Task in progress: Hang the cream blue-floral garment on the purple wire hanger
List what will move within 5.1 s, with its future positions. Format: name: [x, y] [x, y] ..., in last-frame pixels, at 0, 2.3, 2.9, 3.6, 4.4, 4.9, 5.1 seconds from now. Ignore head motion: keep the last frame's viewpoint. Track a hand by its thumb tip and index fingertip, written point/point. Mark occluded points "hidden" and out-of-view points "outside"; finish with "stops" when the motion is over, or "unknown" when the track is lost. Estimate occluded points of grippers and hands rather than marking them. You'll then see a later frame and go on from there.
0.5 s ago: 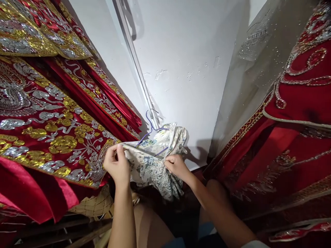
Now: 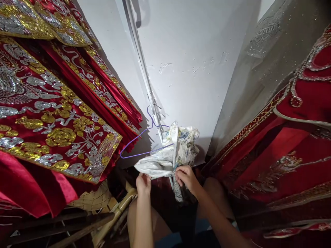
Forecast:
cream blue-floral garment: [171, 160] [173, 203] [168, 200] [154, 188] [159, 192] [161, 177] [164, 175]
purple wire hanger: [153, 136] [153, 136] [153, 136] [153, 136] [153, 136] [153, 136] [164, 134]
left hand: [148, 168]/[147, 169] [166, 185]/[161, 171] [161, 198]/[158, 170] [128, 175]/[131, 173] [138, 174]/[132, 183] [132, 161]/[133, 161] [144, 149]/[146, 157]

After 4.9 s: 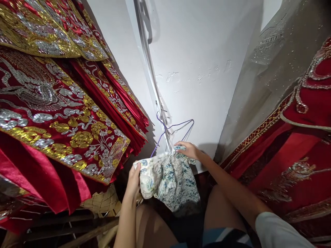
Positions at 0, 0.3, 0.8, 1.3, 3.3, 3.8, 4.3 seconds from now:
cream blue-floral garment: [168, 180] [171, 178] [168, 181] [173, 172] [177, 168] [185, 163] [177, 172]
purple wire hanger: [169, 136] [173, 138] [177, 136] [169, 136] [168, 135] [166, 135] [165, 135]
left hand: [140, 163]/[141, 164] [152, 152]/[153, 161] [155, 154]/[157, 153] [144, 147]/[142, 155] [148, 148]/[143, 157] [149, 139]/[149, 147] [143, 144]/[143, 147]
right hand: [177, 152]/[175, 146] [176, 158]/[180, 161] [172, 160]/[180, 165] [206, 141]/[204, 123] [198, 138]/[193, 133] [196, 138]/[198, 142] [206, 133]/[202, 137]

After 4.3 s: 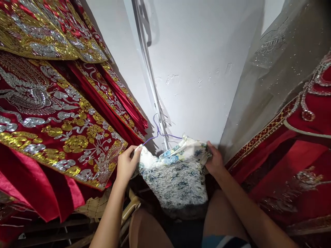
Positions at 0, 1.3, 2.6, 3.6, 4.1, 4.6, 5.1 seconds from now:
cream blue-floral garment: [175, 176] [165, 167] [161, 168] [171, 151] [168, 152] [165, 155] [171, 159]
purple wire hanger: [163, 138] [163, 130] stops
right hand: [206, 136]/[201, 140] [202, 130]/[197, 135] [176, 183]/[181, 198] [176, 185]/[178, 193] [175, 187]/[176, 195] [176, 178]/[176, 174] [175, 181]/[182, 187]

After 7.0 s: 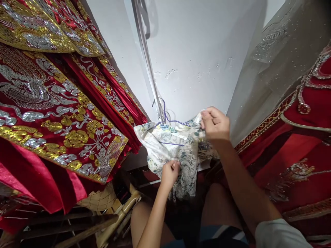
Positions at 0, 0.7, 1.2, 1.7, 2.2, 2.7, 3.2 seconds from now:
cream blue-floral garment: [176, 152] [186, 163] [172, 185] [182, 190] [184, 184] [166, 183] [171, 168]
left hand: [179, 160]/[176, 166] [146, 138]/[148, 137] [160, 163]/[158, 168] [178, 183]/[178, 181] [171, 187]/[163, 195] [146, 179]/[141, 188] [136, 138]/[141, 136]
right hand: [200, 113]/[198, 122] [221, 150]/[223, 149] [177, 166]/[176, 177] [174, 173]/[168, 166] [190, 152]/[188, 154] [179, 140]/[182, 146] [187, 146]/[201, 151]

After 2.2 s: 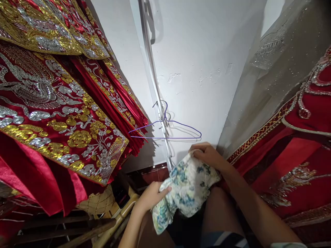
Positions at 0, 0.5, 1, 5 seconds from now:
cream blue-floral garment: [185, 187] [167, 186] [173, 170] [161, 163]
left hand: [172, 190]/[164, 198] [147, 181]/[141, 191] [138, 140]/[143, 137] unknown
right hand: [192, 154]/[189, 157] [180, 143]/[184, 148] [189, 149]/[202, 153] [176, 174]/[178, 181]

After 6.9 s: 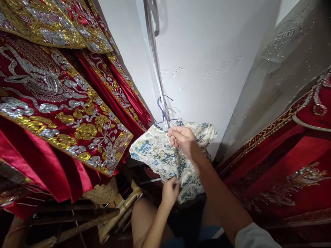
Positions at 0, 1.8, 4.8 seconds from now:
cream blue-floral garment: [173, 158] [184, 189] [170, 155]
left hand: [180, 181]/[177, 187] [178, 165]/[180, 162] [109, 136]/[118, 130]

